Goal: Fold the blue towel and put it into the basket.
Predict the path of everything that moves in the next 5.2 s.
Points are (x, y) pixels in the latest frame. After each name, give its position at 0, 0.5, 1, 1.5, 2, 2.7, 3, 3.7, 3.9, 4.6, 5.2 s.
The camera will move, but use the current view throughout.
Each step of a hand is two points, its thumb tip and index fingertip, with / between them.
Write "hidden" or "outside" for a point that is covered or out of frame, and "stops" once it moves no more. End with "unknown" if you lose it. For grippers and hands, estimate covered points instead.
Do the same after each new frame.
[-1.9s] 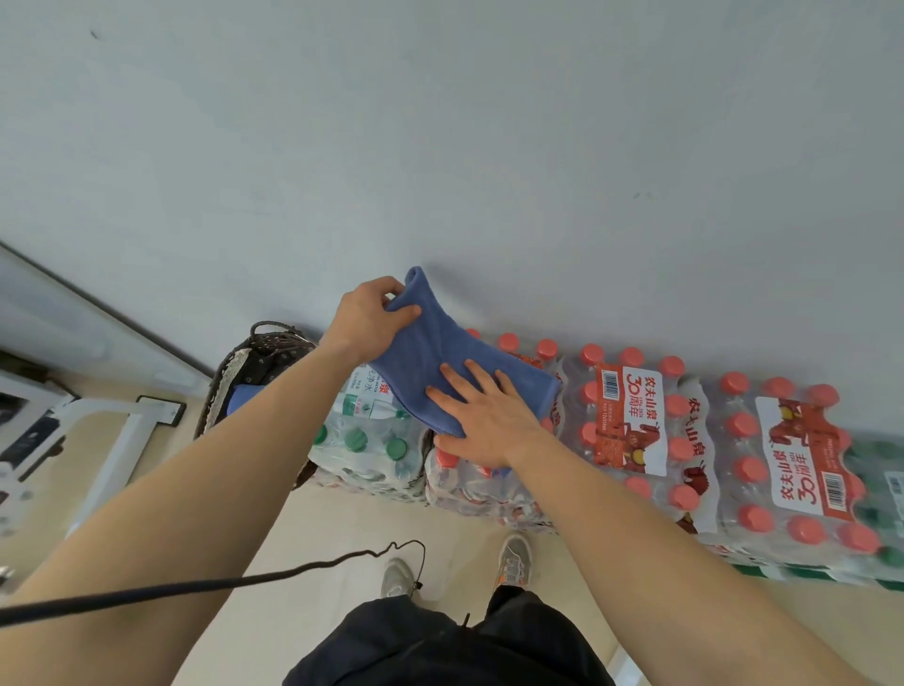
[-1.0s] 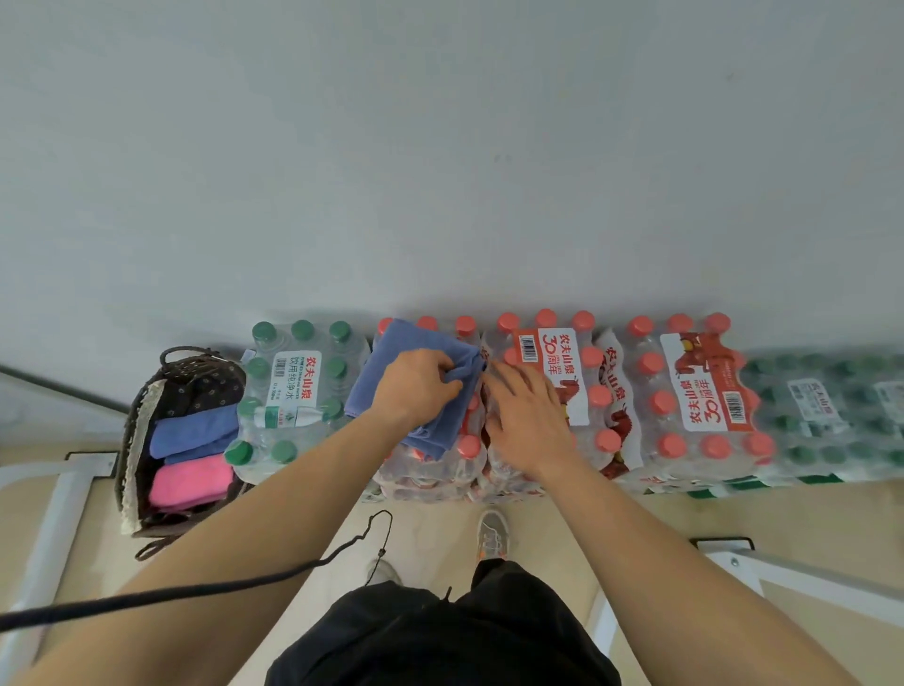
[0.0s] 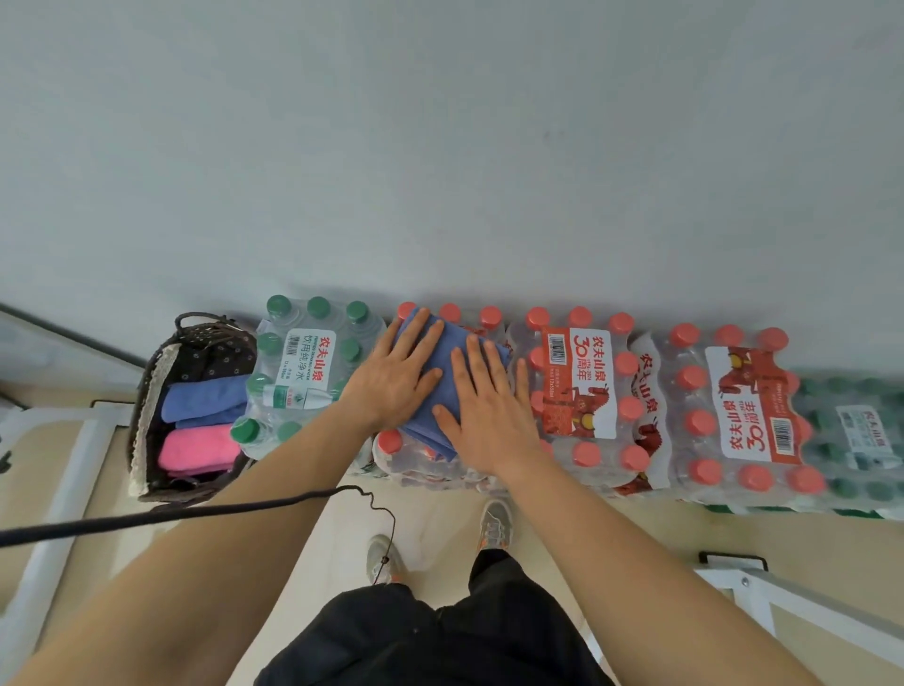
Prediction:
blue towel: (441, 385) (430, 376) (408, 365) (406, 363) (417, 368) (436, 390) (425, 382) (424, 386) (424, 389) (175, 484) (119, 398)
left hand: (439, 368)/(438, 324) (412, 360)/(388, 361) (403, 340)/(394, 324) (407, 337)/(399, 324) (418, 342)/(407, 324) (439, 369)/(437, 357) (432, 373)/(405, 356) (435, 377)/(396, 367) (440, 395)/(391, 386) (175, 498)/(146, 484) (96, 399)/(78, 406)
right hand: (440, 403)/(462, 350) (432, 434)/(424, 388) (422, 433)/(407, 397) (412, 434)/(388, 384) (445, 429)/(438, 381) (458, 366)/(446, 334) (456, 365)/(447, 326) (443, 380)/(408, 338) (446, 394)/(436, 363) (195, 487)/(207, 452) (144, 394)/(178, 355)

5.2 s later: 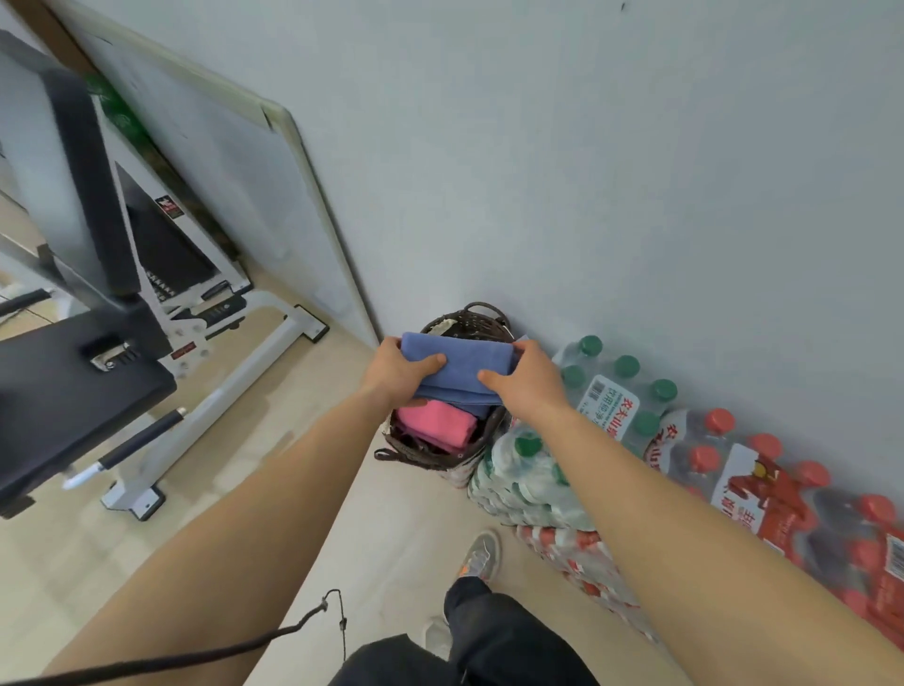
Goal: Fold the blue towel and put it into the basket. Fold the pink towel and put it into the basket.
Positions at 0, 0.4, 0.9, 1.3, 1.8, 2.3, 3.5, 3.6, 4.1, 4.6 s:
blue towel: (456, 362) (466, 336) (467, 344) (461, 346) (466, 350) (471, 350) (458, 354) stops
left hand: (444, 355)/(417, 349) (443, 344)/(429, 327) (445, 346)/(435, 332) (440, 357)/(439, 344) (449, 377)/(453, 357) (444, 364)/(445, 360) (391, 345)/(395, 337) (375, 342)/(381, 329) (246, 376)/(251, 359) outside
right hand: (482, 371)/(510, 350) (491, 352)/(513, 339) (489, 357)/(506, 347) (486, 368)/(495, 351) (485, 365)/(497, 354) (483, 377)/(484, 378) (472, 355)/(473, 347) (455, 347)/(455, 339) (328, 360)/(329, 344) (107, 480)/(109, 468)

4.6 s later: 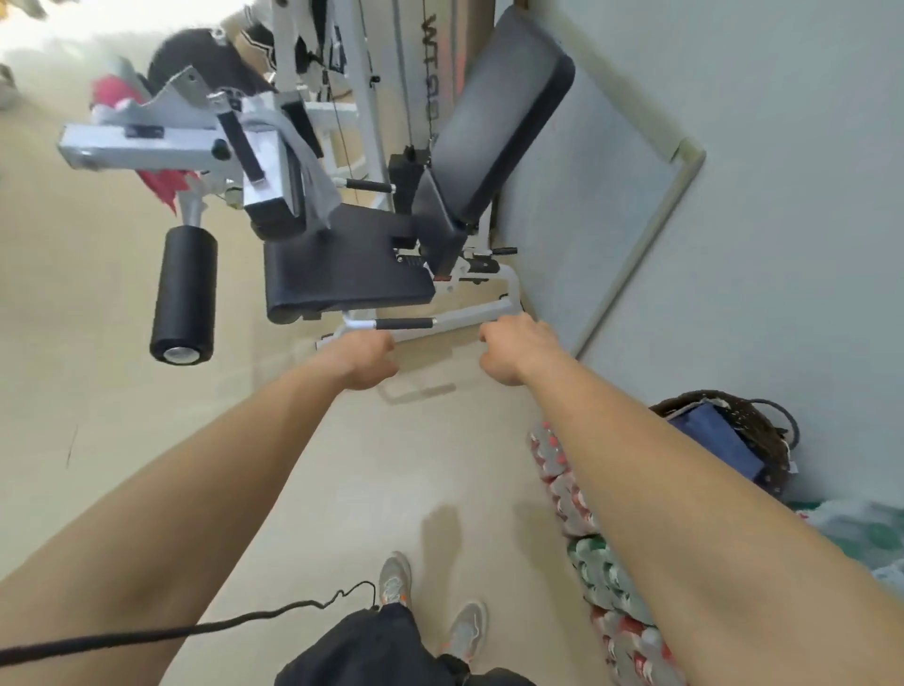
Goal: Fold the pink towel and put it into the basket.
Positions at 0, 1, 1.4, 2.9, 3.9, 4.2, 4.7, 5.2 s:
pink towel: (145, 141) (145, 141) (145, 141) (141, 158) (160, 146) (148, 157) (106, 226) (59, 312)
left hand: (392, 364)/(385, 355) outside outside (7, 112)/(25, 108) (69, 66)/(63, 68) (48, 71)/(53, 70) outside/(5, 130) outside
right hand: (499, 350)/(488, 341) outside outside (30, 75)/(48, 67) (80, 72)/(77, 72) (42, 85)/(47, 91) outside outside

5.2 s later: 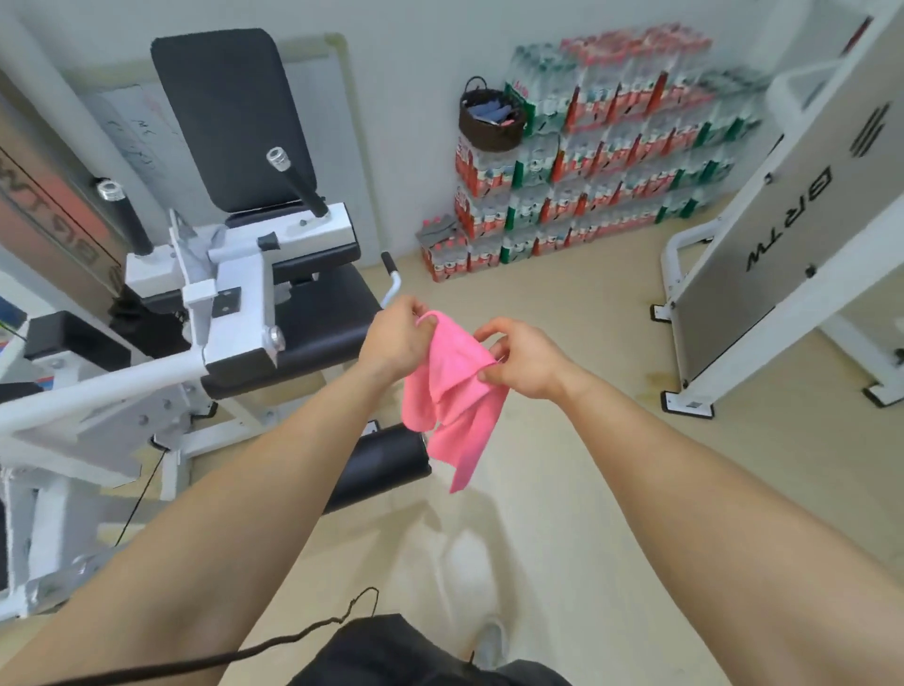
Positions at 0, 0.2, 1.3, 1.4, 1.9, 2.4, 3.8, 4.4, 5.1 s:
pink towel: (455, 393) (516, 360) (656, 153) (664, 138) (639, 79) (621, 38) (600, 16) (594, 33) (587, 39)
left hand: (429, 312)/(424, 315) (485, 303)/(480, 306) (635, 155)/(635, 152) (638, 138)/(640, 134) (635, 78)/(628, 79) (613, 35)/(614, 41) (567, 10)/(567, 10) (558, 23)/(549, 28) (551, 39)/(550, 42)
right hand: (486, 378)/(475, 346) (535, 337)/(534, 329) (647, 150)/(652, 147) (652, 133)/(656, 133) (638, 77)/(637, 78) (625, 33)/(624, 39) outside/(617, 0) (602, 12)/(596, 15) (567, 38)/(564, 41)

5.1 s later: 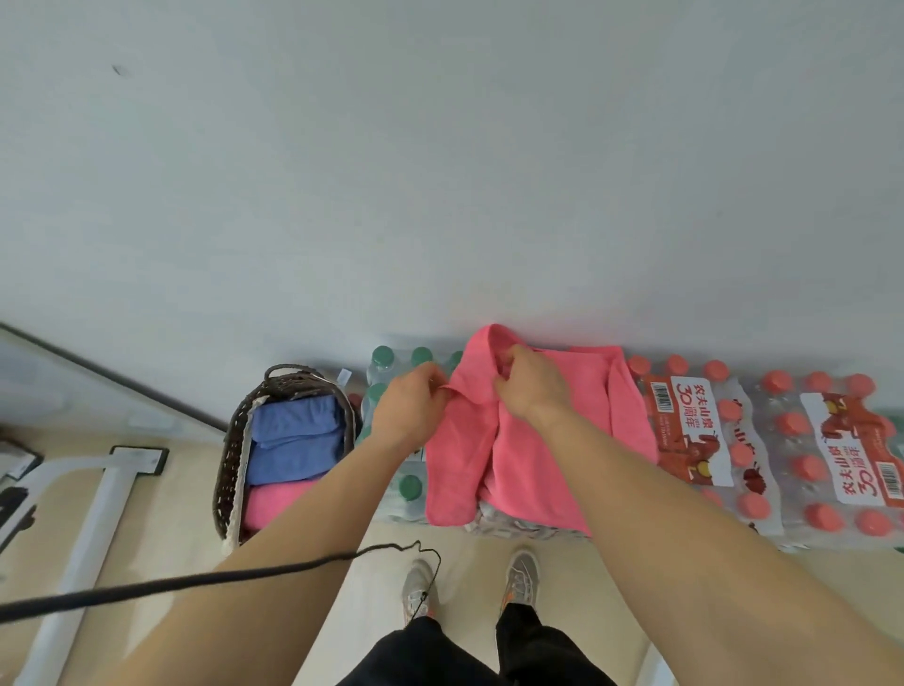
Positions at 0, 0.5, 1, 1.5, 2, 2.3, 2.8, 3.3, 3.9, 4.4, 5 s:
pink towel: (534, 436) (506, 428) (501, 430) (475, 434) (477, 443) (491, 437) (511, 433) (497, 422) (518, 439) (564, 447) (554, 434)
left hand: (446, 387)/(445, 388) (377, 369)/(380, 374) (386, 420)/(376, 425) (332, 450)/(345, 453) (331, 432)/(330, 427) (435, 387)/(439, 385) (615, 461)/(627, 449) (629, 469)/(652, 456) (670, 448)/(691, 437) (739, 348)/(735, 351) (705, 372)/(711, 363)
right hand: (504, 379)/(505, 369) (438, 403)/(414, 375) (414, 401)/(413, 376) (402, 326)/(399, 328) (400, 372)/(368, 344) (496, 384)/(483, 375) (656, 485)/(653, 480) (626, 485)/(646, 509) (688, 464)/(688, 461) (744, 489)/(754, 518) (766, 458)/(760, 446)

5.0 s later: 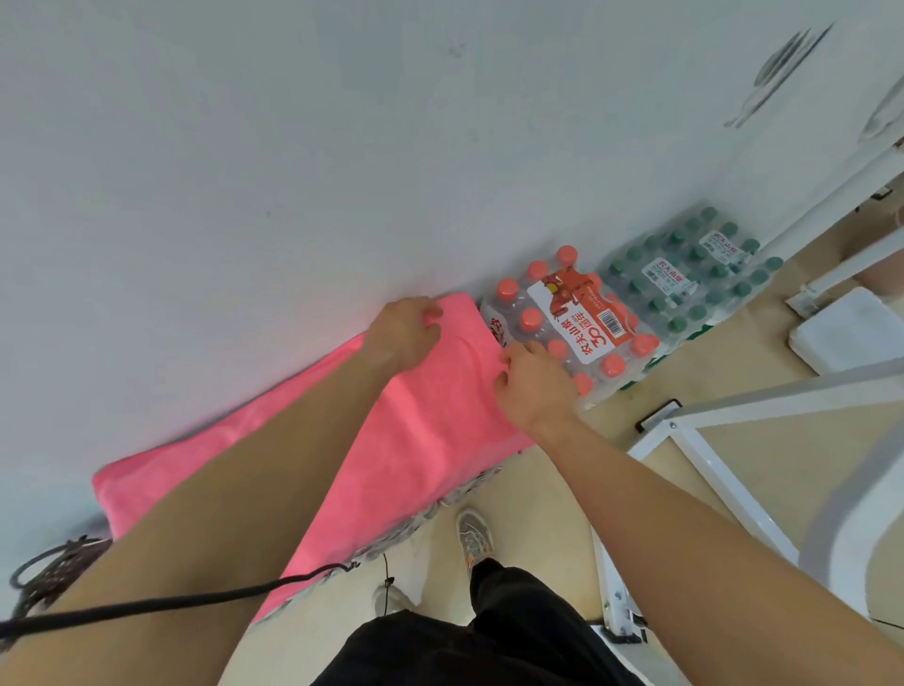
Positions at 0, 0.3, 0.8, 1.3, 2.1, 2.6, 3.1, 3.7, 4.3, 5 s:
pink towel: (353, 453) (353, 453) (353, 453) (354, 445) (345, 450) (380, 441) (411, 422) (440, 408) (428, 417) (438, 406)
left hand: (430, 325)/(438, 311) (320, 380)/(329, 373) (93, 518)/(105, 498) (109, 504)/(96, 505) (64, 520)/(70, 499) (134, 439)/(141, 428) (323, 331)/(322, 319) (475, 289)/(481, 277) (445, 333)/(433, 312) (453, 311)/(427, 283)
right hand: (507, 372)/(505, 361) (386, 390)/(385, 360) (189, 516)/(187, 501) (144, 603)/(143, 566) (153, 621)/(153, 581) (294, 564)/(281, 574) (457, 451)/(453, 448) (578, 409)/(569, 404) (468, 311)/(475, 308) (469, 309)/(454, 287)

